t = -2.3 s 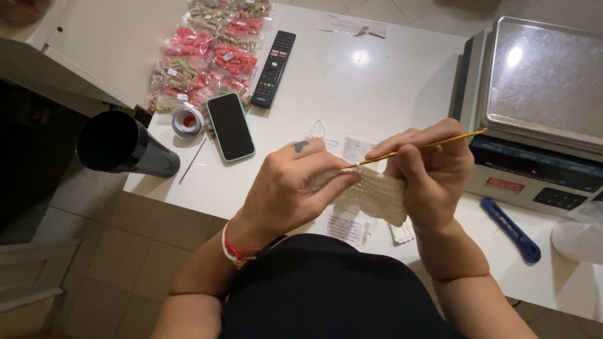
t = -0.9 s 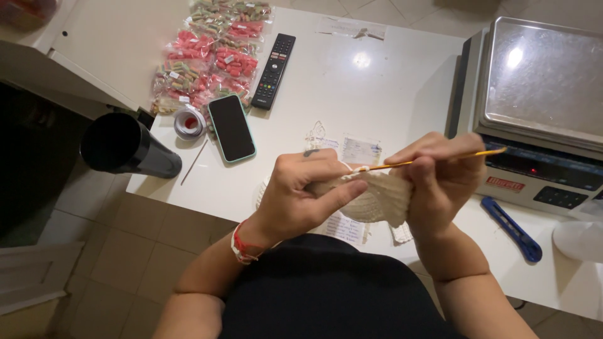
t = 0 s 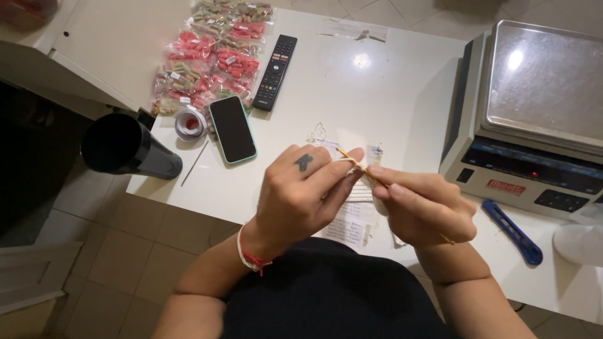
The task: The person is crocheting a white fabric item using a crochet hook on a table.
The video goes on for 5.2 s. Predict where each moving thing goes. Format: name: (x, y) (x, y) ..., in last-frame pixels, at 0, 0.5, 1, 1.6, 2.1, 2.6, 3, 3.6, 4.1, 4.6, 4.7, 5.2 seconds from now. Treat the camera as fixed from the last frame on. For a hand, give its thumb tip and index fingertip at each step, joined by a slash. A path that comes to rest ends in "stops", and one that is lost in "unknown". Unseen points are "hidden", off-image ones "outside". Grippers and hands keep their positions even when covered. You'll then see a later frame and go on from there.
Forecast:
gold crochet hook: (379, 181) (420, 170) (423, 167) (400, 161) (442, 158) (430, 184) (398, 201) (434, 163) (403, 159) (373, 180) (395, 179) (428, 161)
white crocheted fabric: (363, 191) (378, 215) (358, 226) (366, 211) (380, 196) (379, 196) (365, 188) (381, 204) (386, 207) (375, 193) (381, 203) (376, 210)
left hand: (360, 167)/(354, 168) (361, 194)/(362, 197) (345, 212)/(348, 211) (356, 191)/(356, 193) (358, 165)/(344, 168) (356, 159)/(343, 168) (348, 156)/(339, 170) (365, 183)/(363, 186) (359, 175)/(355, 183) (358, 174)/(365, 168) (362, 181)/(370, 172) (358, 196)/(358, 202)
right hand: (371, 188)/(382, 193) (413, 175)/(422, 168) (415, 173)/(425, 167) (396, 156)/(394, 158) (426, 152)/(426, 151) (406, 171)/(412, 172) (373, 188)/(382, 193) (423, 160)/(426, 156) (399, 148)/(407, 153) (364, 188)/(373, 187) (382, 185)/(389, 176) (422, 168)/(421, 162)

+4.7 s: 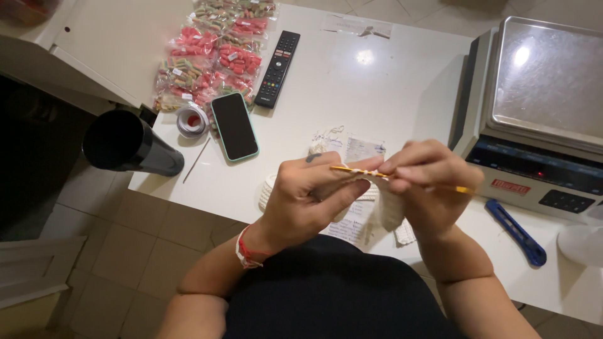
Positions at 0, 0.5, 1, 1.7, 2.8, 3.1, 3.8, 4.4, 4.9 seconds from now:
gold crochet hook: (400, 178) (434, 160) (424, 173) (392, 156) (439, 180) (436, 214) (424, 192) (432, 153) (399, 198)
white crocheted fabric: (386, 202) (381, 210) (358, 228) (367, 203) (379, 195) (380, 199) (391, 209) (392, 212) (374, 197)
left hand: (366, 180)/(376, 171) (362, 196)/(363, 201) (343, 214)/(344, 218) (355, 187)/(360, 186) (351, 168)/(342, 175) (354, 167)/(345, 177) (373, 200)/(381, 171) (362, 195)/(368, 189) (363, 173)/(354, 169)
right hand: (387, 184)/(394, 175) (428, 167)/(427, 161) (415, 180)/(421, 175) (393, 149)/(395, 153) (410, 168)/(405, 170) (399, 196)/(400, 190) (419, 198)/(415, 189) (430, 144)/(423, 154) (384, 191)/(390, 187)

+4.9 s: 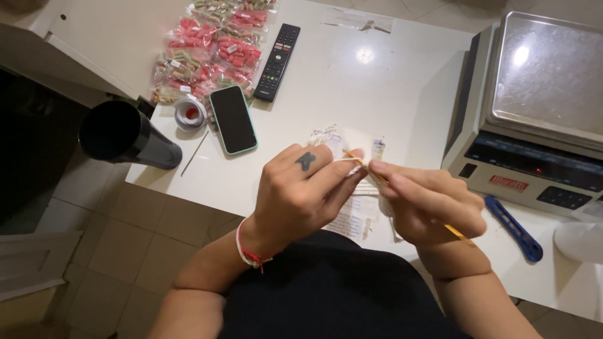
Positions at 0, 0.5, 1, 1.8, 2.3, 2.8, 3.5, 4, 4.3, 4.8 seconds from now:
gold crochet hook: (400, 192) (421, 165) (436, 157) (392, 154) (435, 150) (443, 185) (438, 160) (413, 146) (403, 182) (406, 154)
white crocheted fabric: (375, 191) (381, 220) (378, 216) (367, 205) (378, 198) (381, 192) (386, 195) (386, 200) (377, 188) (377, 197)
left hand: (364, 167)/(355, 162) (371, 193)/(379, 165) (359, 202)/(360, 202) (359, 192)/(359, 182) (361, 184)/(346, 176) (360, 169)/(344, 171) (369, 184)/(373, 168) (360, 176)/(364, 165) (358, 161)/(349, 153) (362, 175)/(369, 156)
right hand: (385, 185)/(391, 181) (417, 167)/(412, 160) (425, 158)/(425, 160) (390, 151)/(384, 158) (424, 148)/(419, 151) (413, 179)/(422, 172) (429, 161)/(428, 158) (414, 139)/(414, 147) (389, 173)/(396, 172) (404, 158)/(406, 151)

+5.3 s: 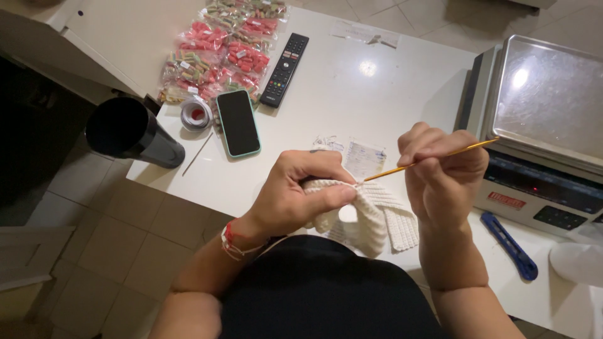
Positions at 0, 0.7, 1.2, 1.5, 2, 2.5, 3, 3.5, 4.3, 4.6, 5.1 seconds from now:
gold crochet hook: (429, 160) (396, 145) (399, 136) (402, 140) (389, 143) (409, 145) (436, 170) (375, 194) (414, 159) (397, 181) (414, 175)
white crocheted fabric: (366, 218) (363, 209) (341, 222) (346, 217) (348, 208) (371, 197) (376, 202) (355, 195) (383, 208) (377, 200) (375, 205)
left hand: (353, 192)/(355, 194) (351, 171)/(353, 178) (341, 183)/(343, 180) (349, 180)/(345, 173) (351, 185)/(345, 167) (347, 175)/(343, 167) (352, 183)/(348, 173) (351, 176)/(337, 179) (356, 193)/(361, 183) (354, 172)/(338, 173) (361, 195)/(368, 166)
right hand: (422, 161)/(425, 159) (401, 135)/(406, 141) (400, 133)/(401, 140) (396, 135)/(399, 142) (370, 145)/(365, 148) (379, 148)/(388, 146) (396, 171)/(415, 166) (363, 194)/(371, 199) (401, 162)/(414, 161) (379, 179)/(396, 178) (396, 183)/(409, 174)

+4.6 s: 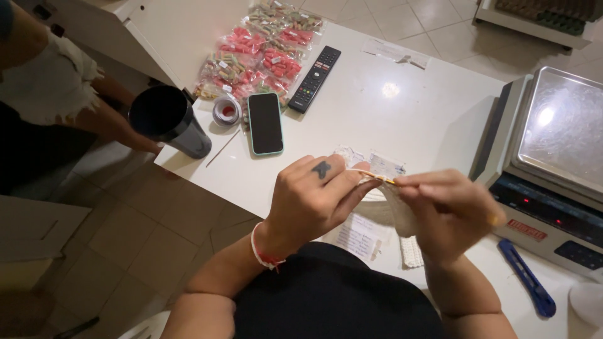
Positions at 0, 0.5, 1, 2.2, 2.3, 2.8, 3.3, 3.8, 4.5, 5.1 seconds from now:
gold crochet hook: (419, 193) (438, 188) (449, 183) (448, 177) (451, 181) (463, 197) (429, 234) (433, 196) (423, 192) (437, 184)
white crocheted fabric: (398, 209) (396, 214) (377, 235) (390, 220) (392, 220) (398, 219) (387, 211) (391, 220) (389, 211) (387, 227)
left hand: (378, 179)/(361, 179) (382, 202)/(393, 175) (373, 213)/(375, 215) (366, 201)/(369, 188) (367, 201)/(369, 189) (367, 200)/(369, 191) (365, 190)/(355, 191) (378, 206)/(388, 182) (369, 183)/(366, 174) (376, 206)/(384, 186)
right hand: (401, 190)/(420, 190) (419, 195)/(433, 187) (430, 186)/(446, 184) (425, 178)/(434, 176) (423, 181)/(433, 179) (428, 193)/(445, 193) (395, 215)/(408, 216) (416, 197)/(427, 192) (408, 190)/(422, 190) (424, 190)/(429, 184)

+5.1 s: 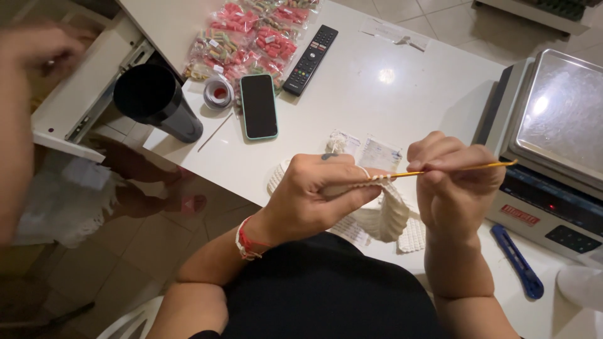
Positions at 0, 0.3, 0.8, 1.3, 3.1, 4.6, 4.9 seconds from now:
gold crochet hook: (441, 170) (451, 167) (416, 160) (421, 162) (372, 147) (411, 158) (433, 142)
white crocheted fabric: (388, 215) (381, 216) (376, 210) (369, 217) (327, 195) (377, 199) (379, 193)
left hand: (376, 193)/(386, 172) (368, 199)/(372, 198) (367, 193)/(369, 187) (369, 184)/(375, 178) (331, 163)/(343, 163) (358, 178)/(366, 163) (356, 177)/(361, 162)
right hand: (427, 176)/(433, 170) (434, 172)/(442, 169) (414, 156)/(419, 163) (399, 161)/(401, 166) (405, 174)/(390, 133) (397, 159)/(404, 158) (420, 143)/(424, 143)

